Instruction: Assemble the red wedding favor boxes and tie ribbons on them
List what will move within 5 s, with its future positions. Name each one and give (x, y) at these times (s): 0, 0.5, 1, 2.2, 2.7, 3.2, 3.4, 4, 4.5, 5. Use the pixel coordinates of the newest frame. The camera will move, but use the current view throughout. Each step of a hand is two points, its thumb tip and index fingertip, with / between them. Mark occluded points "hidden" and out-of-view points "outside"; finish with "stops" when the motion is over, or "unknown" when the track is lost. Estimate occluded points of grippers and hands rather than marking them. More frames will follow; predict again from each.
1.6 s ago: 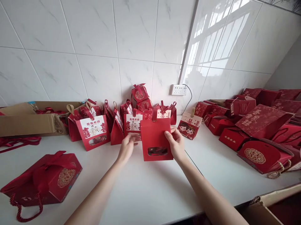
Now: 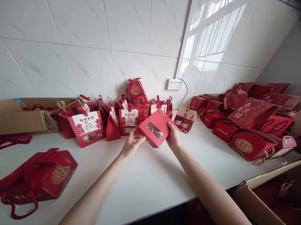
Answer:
red favor box with clear window: (156, 128) (153, 130) (168, 134) hidden outside outside hidden hidden hidden hidden
red cartoon-couple favor box with gold loop: (185, 121) (185, 121) (185, 121) (185, 121) (185, 121) (185, 121) (185, 121) (148, 141) (139, 147) (142, 150)
left hand: (145, 135)/(140, 128) (143, 131)/(136, 126) (150, 140)/(149, 133) (156, 153)/(154, 151) (157, 155)/(158, 154) (156, 158)/(159, 156) (156, 160)/(159, 155) (137, 139)/(133, 133) (137, 134)/(134, 136) (139, 137)/(134, 136)
right hand: (167, 122)/(166, 122) (156, 126)/(154, 127) (171, 118)/(168, 118) unknown

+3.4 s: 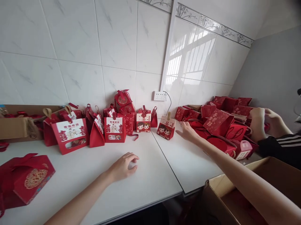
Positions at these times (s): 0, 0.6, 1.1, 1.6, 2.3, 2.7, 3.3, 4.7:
red cartoon-couple favor box with gold loop: (166, 128) (130, 148) (120, 154) (121, 156) (124, 162) (125, 163) (126, 164) (124, 163)
left hand: (135, 165)/(139, 161) (117, 145)/(115, 140) (117, 141)/(115, 143) (118, 142)/(113, 142) (120, 146)/(124, 143) stops
right hand: (178, 130)/(181, 126) (135, 134)/(137, 136) (128, 143)/(128, 138) (127, 147)/(125, 142) (128, 144)/(126, 144) (127, 146)/(127, 145) (127, 146)/(127, 145) (127, 143)/(126, 141)

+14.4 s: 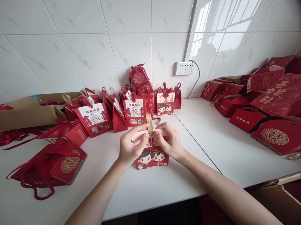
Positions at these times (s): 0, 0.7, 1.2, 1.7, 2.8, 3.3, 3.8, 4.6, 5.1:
red cartoon-couple favor box with gold loop: (152, 152) (152, 152) (152, 152) (152, 152) (158, 124) (159, 128) (159, 122) (150, 124) (157, 122)
left hand: (148, 135)/(150, 125) (148, 133)/(149, 125) (149, 134)/(149, 125) (149, 133)/(149, 125) (154, 139)/(144, 119) (151, 141)/(142, 118) (149, 135)/(144, 123) (131, 120)/(140, 122) (141, 126)/(140, 123)
right hand: (156, 132)/(158, 135) (155, 133)/(159, 135) (155, 133)/(159, 135) (156, 132)/(158, 134) (180, 111)/(176, 111) (176, 112)/(172, 110) (170, 116)/(168, 106) (162, 121)/(154, 124) (163, 118)/(159, 118)

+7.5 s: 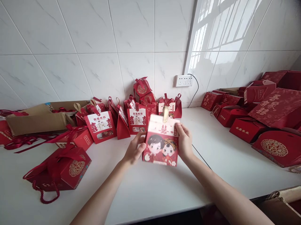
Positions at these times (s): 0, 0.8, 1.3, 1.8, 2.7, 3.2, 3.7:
red cartoon-couple favor box with gold loop: (161, 141) (171, 149) (157, 135) (162, 134) (160, 127) (163, 134) (164, 135)
left hand: (147, 143)/(151, 136) (173, 174)/(153, 135) (138, 129)/(147, 132) (149, 135)/(150, 135) (147, 135)/(145, 128) (156, 146)/(145, 126) (156, 148)/(145, 128)

